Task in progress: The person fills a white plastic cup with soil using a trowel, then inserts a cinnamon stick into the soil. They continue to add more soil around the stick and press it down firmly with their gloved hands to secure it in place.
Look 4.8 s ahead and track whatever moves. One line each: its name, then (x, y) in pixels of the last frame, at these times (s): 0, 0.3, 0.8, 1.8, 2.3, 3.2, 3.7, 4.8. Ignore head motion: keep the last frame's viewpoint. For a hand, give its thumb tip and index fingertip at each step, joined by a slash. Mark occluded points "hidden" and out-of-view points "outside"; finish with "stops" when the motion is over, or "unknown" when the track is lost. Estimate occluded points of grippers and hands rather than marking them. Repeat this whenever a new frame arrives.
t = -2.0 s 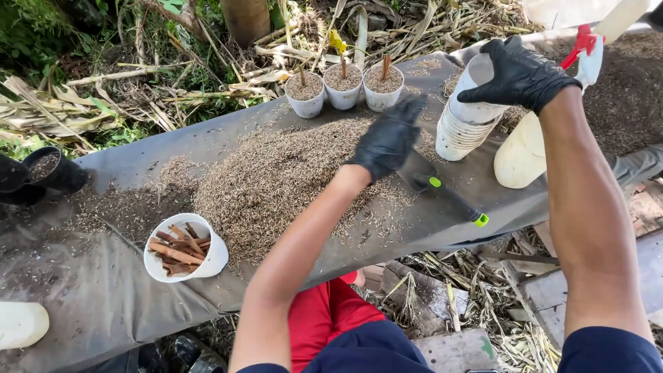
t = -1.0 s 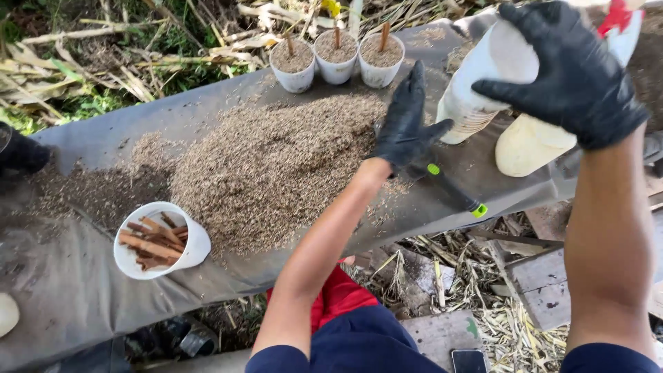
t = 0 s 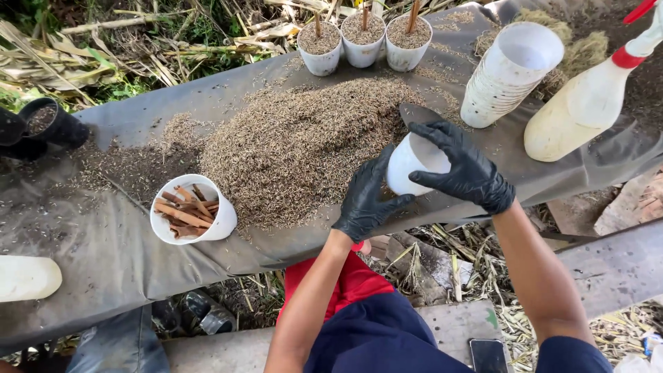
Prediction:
white plastic cup: (416, 166) (408, 150) (409, 132) (404, 132) (338, 174) (343, 190) stops
dark trowel with green accents: (427, 122) (427, 122) (427, 122) (427, 122) (427, 122) (446, 113) (433, 129) (421, 127)
left hand: (412, 198)/(389, 145) (410, 185)/(380, 126) (400, 174)/(371, 117) (379, 162)/(366, 150) (357, 200)/(293, 155) (357, 218)/(305, 177) stops
right hand: (409, 174)/(411, 124) (391, 163)/(399, 105) (393, 146)/(408, 87) (388, 149)/(408, 86) (460, 164)/(480, 139) (473, 128)/(467, 103) (440, 139)/(433, 122) (427, 140)/(424, 126)

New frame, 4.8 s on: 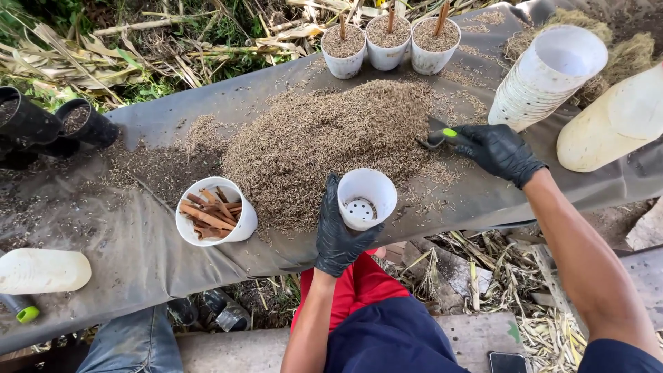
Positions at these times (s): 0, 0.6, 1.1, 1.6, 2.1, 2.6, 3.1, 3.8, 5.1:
white plastic cup: (366, 199) (368, 196) (394, 161) (390, 159) (352, 157) (344, 168) (383, 163) (358, 152) (392, 155)
dark trowel with green accents: (446, 135) (470, 138) (483, 136) (477, 104) (498, 173) (473, 153) (512, 126) (536, 117) (492, 127)
left hand: (378, 221)/(329, 180) (384, 218)/(336, 171) (408, 184)/(361, 127) (406, 184)/(349, 137) (375, 180)/(316, 140) (366, 194)/(308, 150) (400, 185)/(349, 140) (378, 175)/(322, 140) (408, 179)/(353, 135)
right hand: (451, 148)/(449, 133) (478, 149)/(469, 135) (501, 138)/(485, 125) (514, 85)/(483, 73) (505, 174)/(501, 164) (480, 158)/(473, 146) (529, 135)/(521, 113) (551, 103)/(584, 105) (508, 119)/(521, 114)

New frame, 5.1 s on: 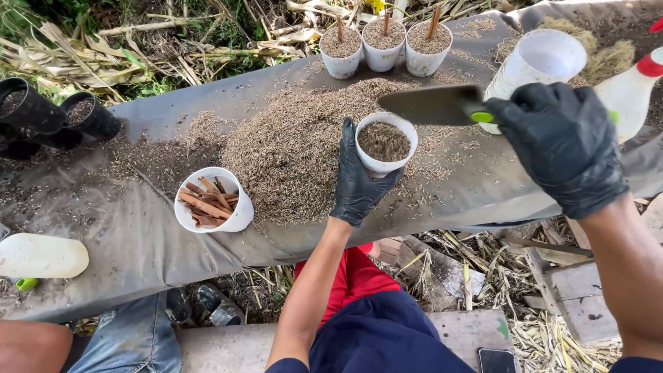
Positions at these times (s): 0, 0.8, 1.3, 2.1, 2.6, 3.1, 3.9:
white plastic cup: (385, 144) (362, 164) (385, 147) (375, 146) (374, 145) (368, 141) (375, 178)
dark trowel with green accents: (478, 114) (450, 149) (484, 120) (439, 158) (484, 125) (485, 119) (476, 141)
left hand: (401, 168)/(348, 124) (375, 187)/(327, 141) (403, 169)/(352, 124) (387, 171)/(339, 123) (385, 171)/(343, 121) (381, 165)/(332, 117) (389, 207)/(343, 159)
right hand: (494, 108)/(506, 104) (452, 160)/(453, 149) (495, 128)/(493, 109) (445, 169)/(447, 159) (494, 137)/(492, 123) (498, 132)/(505, 113) (489, 154)/(492, 149)

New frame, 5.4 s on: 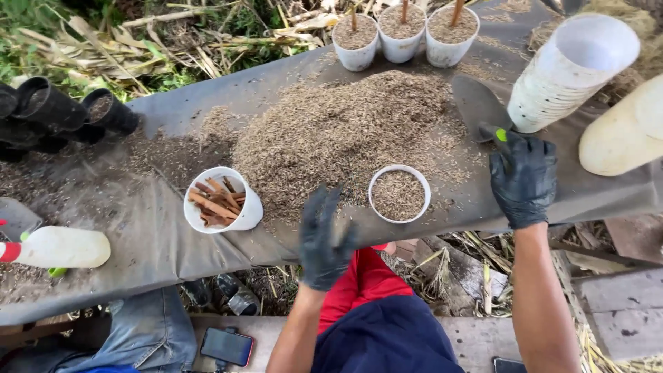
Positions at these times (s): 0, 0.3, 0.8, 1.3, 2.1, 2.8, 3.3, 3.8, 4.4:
cinnamon stick: hidden hidden (205, 188) (292, 187) (418, 185) (411, 191) (402, 188) hidden hidden
left hand: (353, 222)/(332, 192) (215, 188)/(199, 174) (178, 187)/(176, 180) (403, 180)/(398, 172) (408, 221)/(384, 174) (411, 221)/(386, 174) stops
right hand: (500, 148)/(490, 128) (490, 146)/(499, 137) (492, 147)/(495, 138) (480, 164)/(489, 154) (410, 185)/(408, 182) (399, 188)/(401, 188) (392, 193)/(398, 183) (387, 195)/(392, 190) (389, 191)/(399, 188)

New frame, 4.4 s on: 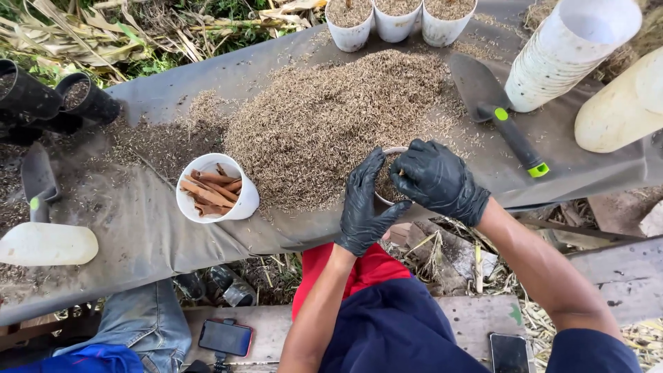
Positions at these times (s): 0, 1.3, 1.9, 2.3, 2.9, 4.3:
left hand: (413, 200)/(384, 154) (408, 211)/(397, 174) (398, 223)/(392, 191) (401, 219)/(397, 191) (406, 215)/(395, 170) (399, 209)/(401, 185)
right hand: (389, 174)/(399, 171) (406, 216)/(404, 170) (403, 222)/(403, 196) (415, 223)/(412, 191) (413, 208)/(398, 164) (405, 215)/(406, 184)

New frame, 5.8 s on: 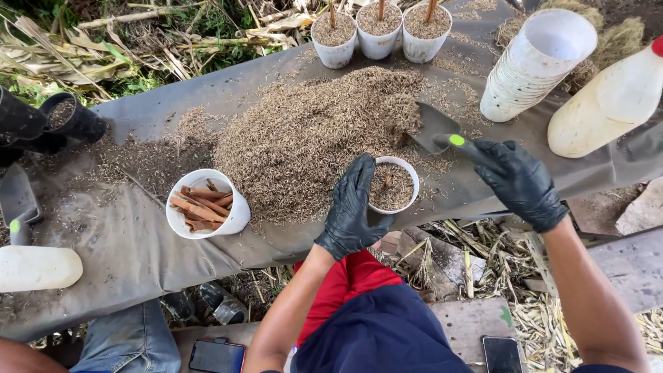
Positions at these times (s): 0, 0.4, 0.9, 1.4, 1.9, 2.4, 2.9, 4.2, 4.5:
white plastic cup: (391, 185) (395, 184) (403, 169) (397, 186) (404, 182) (402, 174) (404, 172) stops
dark trowel with green accents: (453, 139) (482, 153) (481, 166) (498, 143) (460, 143) (495, 163) (489, 157) (464, 119) (464, 119)
cinnamon stick: (387, 181) (387, 181) (404, 161) (393, 183) (400, 178) (401, 170) (402, 168) (408, 171) (408, 171)
left hand: (394, 213)/(371, 166) (405, 208)/(371, 158) (421, 189)/(372, 143) (417, 205)/(370, 165) (421, 202)/(379, 162) (424, 188)/(380, 155) (421, 194)/(381, 147) (412, 214)/(404, 174) (412, 220)/(409, 186)
right hand: (479, 163)/(470, 144) (515, 182)/(512, 158) (543, 180)/(515, 160) (525, 171)/(530, 145) (490, 170)/(488, 143) (543, 189)/(533, 165) (543, 170)/(519, 154) (411, 205)/(410, 160) (412, 218)/(409, 179)

